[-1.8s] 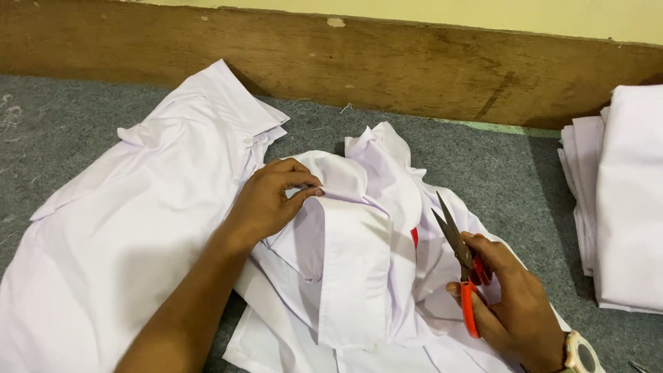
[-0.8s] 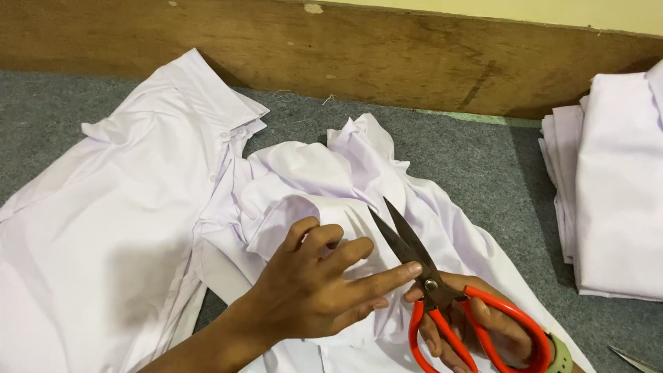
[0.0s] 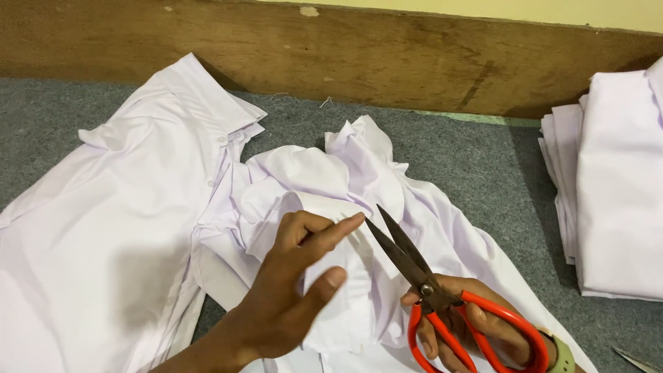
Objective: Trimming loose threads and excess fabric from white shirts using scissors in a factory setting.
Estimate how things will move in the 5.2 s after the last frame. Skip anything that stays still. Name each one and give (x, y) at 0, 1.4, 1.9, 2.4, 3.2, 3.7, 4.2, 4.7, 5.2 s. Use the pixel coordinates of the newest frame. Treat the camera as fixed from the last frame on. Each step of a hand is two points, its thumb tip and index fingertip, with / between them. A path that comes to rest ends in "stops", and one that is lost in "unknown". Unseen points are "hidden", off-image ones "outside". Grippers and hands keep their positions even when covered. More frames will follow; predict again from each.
red-handled scissors: (435, 296) (448, 357) hidden hidden (475, 214) (484, 187) (482, 186) (483, 194) (509, 172)
left hand: (337, 269)/(360, 219) (274, 218)/(287, 186) (300, 218)/(309, 186) (306, 224)/(311, 180) (288, 215)/(296, 175) (289, 215)/(301, 182) (291, 221)/(303, 188) (290, 219)/(302, 186) (285, 223)/(303, 184)
right hand: (473, 306)/(402, 300) (508, 365)/(459, 357) unknown

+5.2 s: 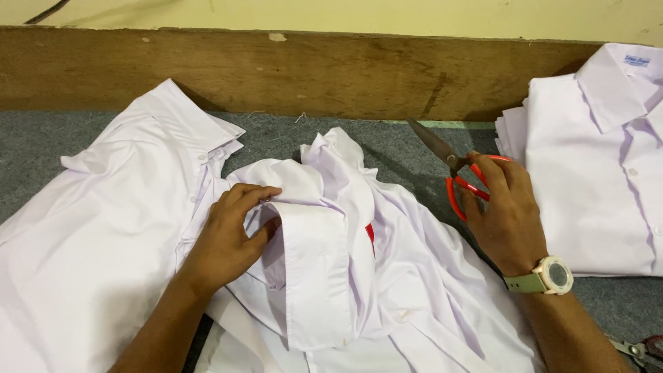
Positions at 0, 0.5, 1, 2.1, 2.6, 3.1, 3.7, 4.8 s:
red-handled scissors: (459, 167) (444, 174) (446, 176) stops
left hand: (264, 228)/(279, 191) (251, 206)/(261, 189) (269, 215)/(268, 209) (216, 187)/(221, 206) (184, 176)/(186, 196) (182, 174)/(188, 187) (186, 175)/(192, 189) (250, 212)/(227, 231)
right hand: (469, 190)/(475, 154) (460, 197)/(466, 160) (408, 251)/(417, 207) (491, 180)/(489, 174) (463, 190)/(461, 179) (463, 193)/(461, 185) (506, 176)/(482, 176) (464, 207)/(466, 177)

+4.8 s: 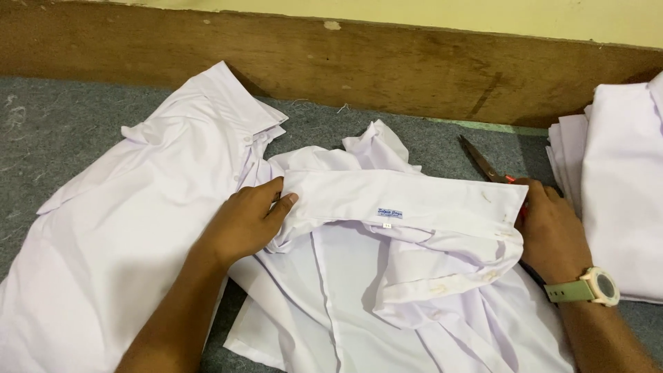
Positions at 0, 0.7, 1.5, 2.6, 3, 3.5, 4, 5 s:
red-handled scissors: (497, 180) (526, 187) (426, 245) (416, 255) (419, 243) (406, 252) (380, 274) (396, 266)
left hand: (293, 195)/(270, 212) (298, 196)/(291, 157) (398, 234)/(414, 216) (389, 265)/(404, 232) (295, 175)/(349, 187) (397, 324)/(407, 217) (396, 359)/(420, 233) (400, 281)/(403, 281)
right hand: (509, 215)/(514, 184) (528, 215)/(576, 205) (436, 260)/(461, 244) (422, 272)/(446, 249) (431, 265)/(446, 234) (424, 280)/(442, 241) (400, 316)/(412, 271) (413, 308)/(403, 298)

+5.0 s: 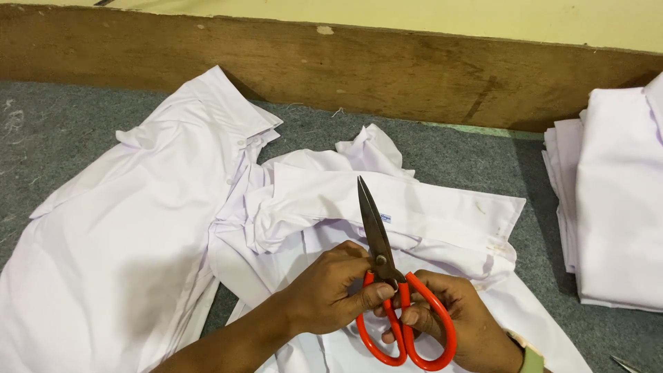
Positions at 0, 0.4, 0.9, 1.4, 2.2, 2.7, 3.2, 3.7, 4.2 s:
red-handled scissors: (386, 271) (388, 275) (388, 283) (385, 300) stops
left hand: (390, 288)/(393, 288) (384, 272)/(390, 284) (382, 278)/(394, 281) (369, 260)/(388, 254) (372, 261)/(374, 253) (371, 266)/(377, 250) stops
right hand: (403, 314)/(394, 304) (407, 314)/(396, 314) (406, 328)/(401, 312) (408, 355)/(380, 312) (415, 354)/(380, 310) (409, 355)/(380, 312) (407, 356)/(378, 310) (412, 355)/(376, 309) (414, 351)/(377, 306)

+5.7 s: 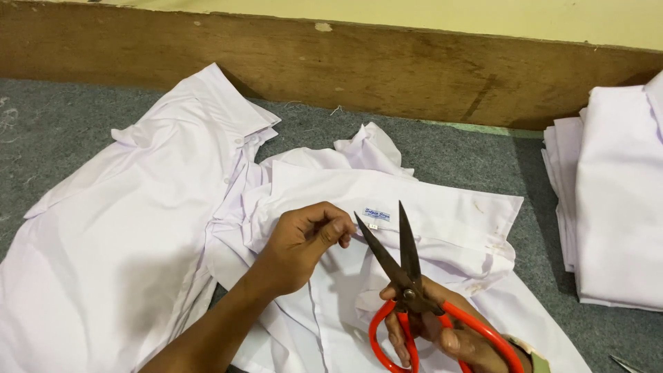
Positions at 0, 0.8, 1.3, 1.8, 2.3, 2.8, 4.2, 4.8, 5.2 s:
red-handled scissors: (413, 298) (429, 308) (417, 282) (394, 284) (399, 281) (463, 268) (519, 201) (610, 52) (594, 216)
crumpled white shirt: (368, 267) (366, 269) (371, 271) (370, 271) (368, 270) (368, 265) (374, 278) (390, 238) (391, 270)
left hand: (345, 223)/(356, 232) (286, 188)/(272, 187) (287, 186)/(305, 197) (327, 223)/(307, 261) (312, 211)/(311, 245) (298, 200)/(300, 215) (301, 189)/(299, 161) (251, 79)/(264, 41) (436, 253)/(404, 209)
right hand: (446, 337)/(381, 295) (452, 344)/(401, 300) (412, 321)/(427, 260) (391, 304)/(406, 265) (395, 311)/(410, 260) (461, 303)/(452, 248) (477, 238)/(534, 191) (597, 76)/(639, 44) (555, 240)/(630, 212)

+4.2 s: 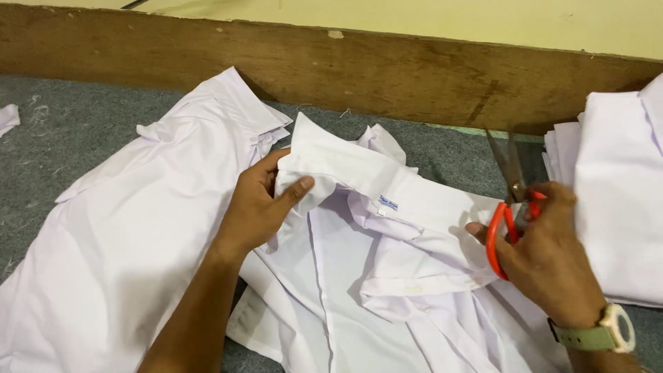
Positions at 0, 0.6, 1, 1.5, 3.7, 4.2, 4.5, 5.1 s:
red-handled scissors: (516, 197) (595, 59) (584, 208) (600, 334) hidden (490, 297) (486, 311) (498, 181)
crumpled white shirt: (378, 264) (393, 227) (393, 255) (395, 254) (381, 281) (366, 254) (362, 248) (360, 254)
left hand: (313, 179)/(311, 155) (270, 80)/(283, 46) (436, 238)/(407, 201) (515, 131)/(523, 142) (259, 256)/(268, 225) (404, 137)/(392, 141) (395, 121)/(397, 109) (416, 189)/(418, 185)
right hand: (477, 232)/(530, 188) (586, 81)/(620, 52) (548, 231)/(616, 204) (578, 354)/(601, 311) unknown

